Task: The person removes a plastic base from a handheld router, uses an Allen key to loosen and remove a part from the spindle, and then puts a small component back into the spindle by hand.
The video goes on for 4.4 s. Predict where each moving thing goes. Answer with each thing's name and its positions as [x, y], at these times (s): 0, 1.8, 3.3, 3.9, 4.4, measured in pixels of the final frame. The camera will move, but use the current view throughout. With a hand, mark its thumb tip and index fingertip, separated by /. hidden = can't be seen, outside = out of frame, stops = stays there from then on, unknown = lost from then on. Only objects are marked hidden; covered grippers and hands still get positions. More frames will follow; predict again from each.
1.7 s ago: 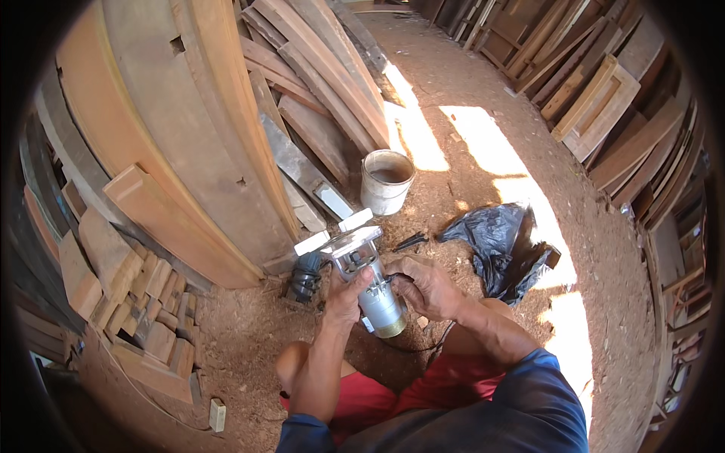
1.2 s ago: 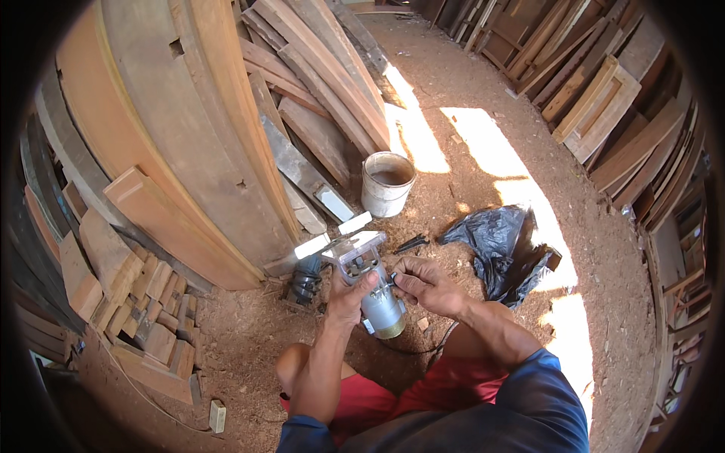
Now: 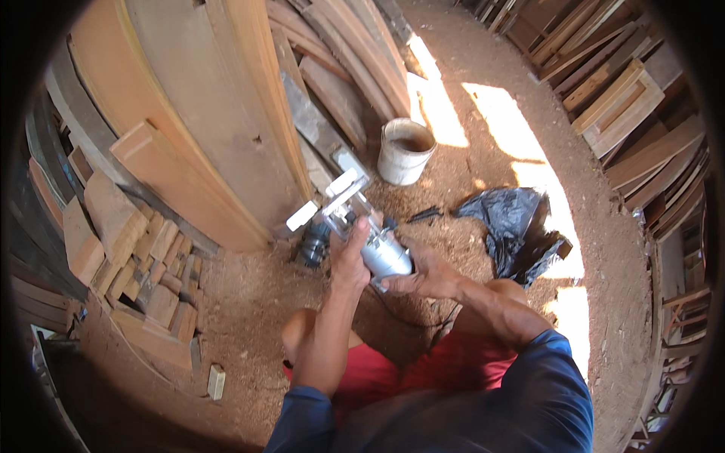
silver router motor with cord: [386, 258] [391, 264] [479, 245] [499, 252] [470, 244]
clear plastic router base: [351, 212] [358, 213] [390, 228] [381, 274] [364, 294]
metal router edge guide: [323, 200] [324, 194] hidden [392, 277] [392, 277]
left hand: [362, 220]/[368, 212] [339, 215]/[366, 207] [369, 209]/[398, 219] [358, 270]/[393, 272] [350, 284]/[333, 289]
right hand: [383, 284]/[385, 249] [395, 298]/[392, 272] [475, 268]/[473, 250] [495, 270]/[490, 259] [465, 268]/[463, 251]

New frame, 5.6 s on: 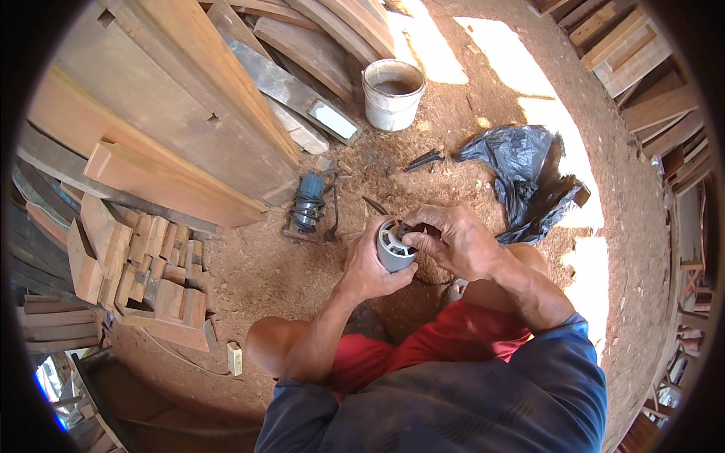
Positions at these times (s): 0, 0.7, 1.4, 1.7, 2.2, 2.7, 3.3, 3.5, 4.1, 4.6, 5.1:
silver router motor with cord: [394, 247] [430, 256] [437, 259] [441, 250] [445, 248] [448, 250] [441, 239] [442, 237] [442, 237] [442, 237] [452, 208]
small black wrench: [426, 162] [426, 162] [426, 162] [426, 162] [426, 162] [458, 179] [497, 202] [491, 204] [445, 230] [477, 233] [453, 202]
large black wrench: [421, 159] [421, 159] [421, 159] [421, 159] [421, 159] [457, 174] [494, 192] [490, 195] [480, 209] [480, 218] [480, 218]
left hand: [413, 268]/[393, 221] [439, 270]/[438, 240] [440, 273]/[435, 243] [441, 270]/[432, 241] [440, 268]/[439, 242] [438, 262]/[441, 240] [438, 253]/[432, 223] [468, 228]/[455, 212] [430, 238]/[426, 241] [434, 258]/[423, 226] [437, 225]/[427, 204]
right hand: [412, 243]/[409, 230] [500, 256]/[484, 254] [447, 172]/[445, 176] [424, 161]/[418, 156] [423, 163]/[425, 164] [431, 161]/[432, 159] [491, 197]/[487, 197] [484, 205]/[481, 199] [472, 216]/[471, 205] [476, 245]/[473, 252] [443, 219]/[438, 220]

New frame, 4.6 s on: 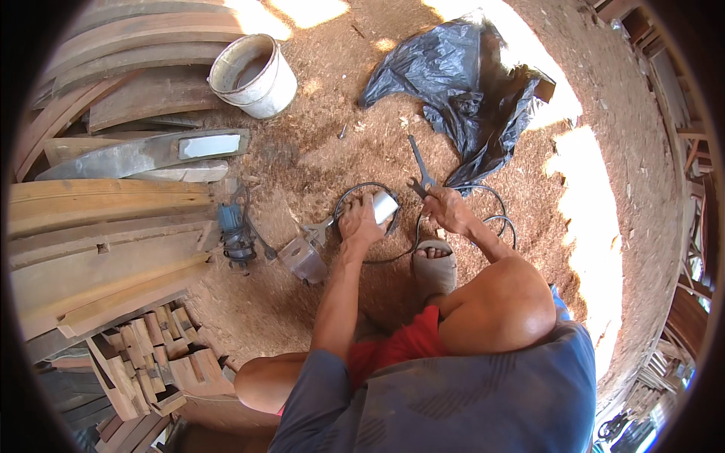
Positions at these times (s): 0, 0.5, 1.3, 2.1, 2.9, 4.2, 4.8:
silver router motor with cord: [379, 210] [342, 212] [381, 200] [388, 195] [388, 196] [369, 200] [376, 198]
small black wrench: [419, 190] [374, 167] [432, 215] [413, 193] [420, 193] [404, 196] [399, 190]
left hand: [388, 225]/[364, 194] [350, 219]/[338, 189] [379, 220]/[378, 188] [388, 214]/[393, 178] [387, 212]/[394, 190] [395, 206]/[393, 182] [404, 192]/[398, 182]
right hand: [428, 198]/[428, 205] [372, 189]/[369, 190] [432, 221]/[441, 233] [422, 210]/[420, 203] [425, 209]/[425, 200] [409, 217]/[410, 205] [424, 152]/[428, 146]

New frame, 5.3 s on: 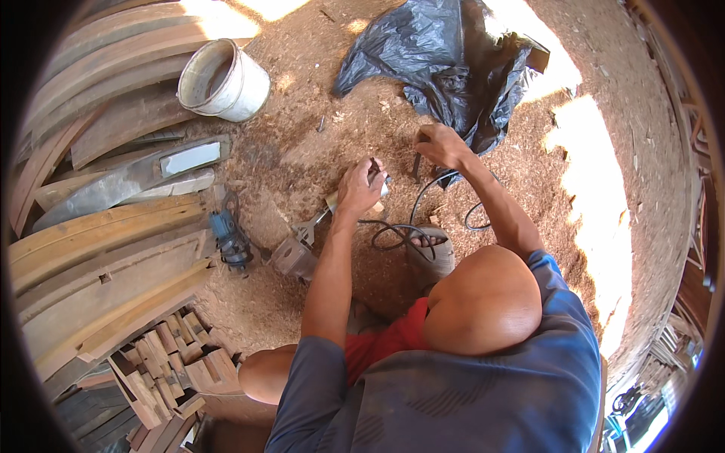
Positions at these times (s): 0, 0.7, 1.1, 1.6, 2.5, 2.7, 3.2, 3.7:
large black wrench: [418, 156] [397, 166] [394, 168] [393, 165] [387, 162] [396, 156] [389, 161] [371, 131]
right hand: [425, 146]/[425, 145] [405, 157]/[410, 152] [397, 156]/[401, 152] [394, 146]/[397, 146] [388, 148]/[392, 149] [390, 141]/[401, 146] [389, 141]/[393, 145] [369, 136]/[375, 137]

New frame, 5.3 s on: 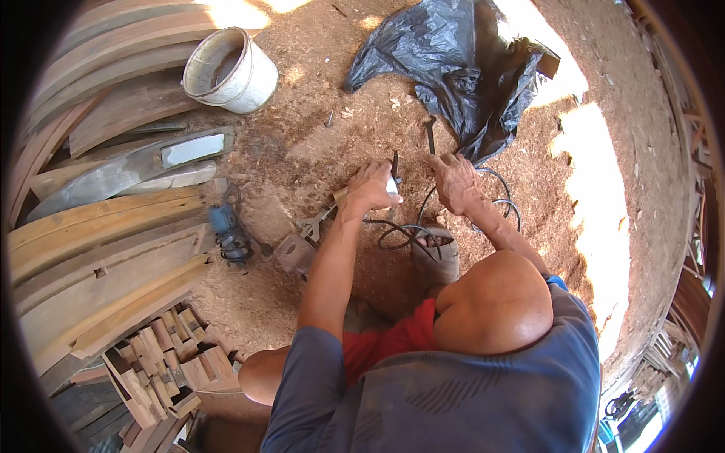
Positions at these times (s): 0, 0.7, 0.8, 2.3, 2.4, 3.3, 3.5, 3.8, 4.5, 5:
silver router motor with cord: [376, 190] [367, 221] [365, 223] [245, 405] [247, 405] stops
small black wrench: [394, 165] [334, 192] [330, 193] [207, 394] [208, 394] [216, 391] [216, 393] [217, 392] [207, 383] [208, 381]
small metal router bit: [330, 118] [330, 118] [330, 118] [207, 432] [209, 430] [223, 417] [227, 419] [229, 418] [231, 415] [232, 407]
left hand: [397, 196]/[384, 162] [372, 212]/[356, 186] [369, 214]/[353, 188] [260, 413]/[219, 389] [262, 413]/[220, 389] [272, 414]/[231, 385] [271, 415]/[230, 386] [272, 416]/[230, 383] [218, 400]/[233, 371] [261, 416]/[230, 370]
right hand: [442, 173]/[431, 159] [411, 145]/[407, 139] [404, 139]/[399, 134] [208, 450]/[191, 439] [211, 448]/[195, 437] [231, 431]/[214, 429] [239, 437]/[221, 431] [234, 434]/[221, 426] [231, 431]/[218, 422] [240, 420]/[216, 417]

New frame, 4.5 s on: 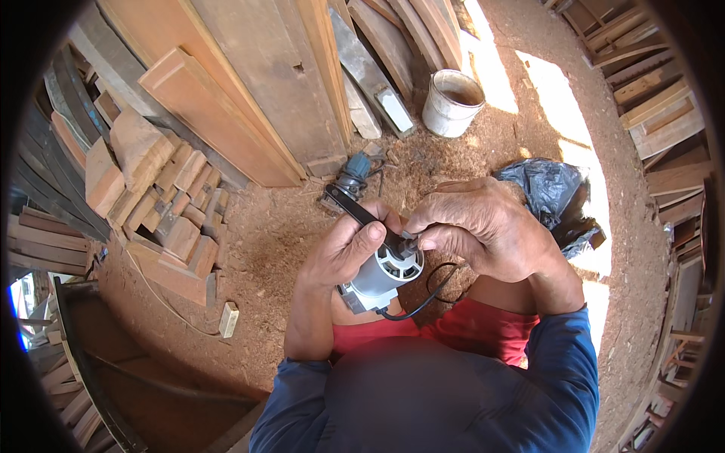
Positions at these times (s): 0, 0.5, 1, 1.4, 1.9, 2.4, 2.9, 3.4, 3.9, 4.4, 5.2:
silver router motor with cord: [383, 272] [381, 268] [377, 266] [377, 264] [375, 265] [377, 263] [372, 265] [373, 258] [380, 253] [371, 253] [373, 255]
small black wrench: [362, 215] [361, 215] [359, 215] [357, 210] [365, 209] [368, 208] [365, 210] [366, 200] [378, 194] [365, 195] [372, 197]
small metal router bit: [412, 242] [414, 239] [406, 233] [408, 230] [410, 237] [414, 233] [411, 234] [408, 225] stops
left hand: [381, 229]/[395, 230] [395, 281]/[395, 227] [393, 278]/[393, 226] [397, 272]/[395, 219] [381, 220]/[390, 214] [391, 274]/[395, 209] [377, 275]/[391, 212] [388, 265]/[388, 205] [404, 262]/[395, 203] [393, 259]/[388, 197] [394, 264]/[393, 202]
right hand: [422, 248]/[417, 229] [430, 248]/[411, 227] [414, 240]/[424, 228] [416, 229]/[429, 220] [413, 233]/[432, 235] [427, 244]/[406, 220] [422, 245]/[406, 224] [409, 216]/[432, 214] [404, 211]/[430, 230] [414, 228]/[390, 209] [408, 232]/[412, 216]

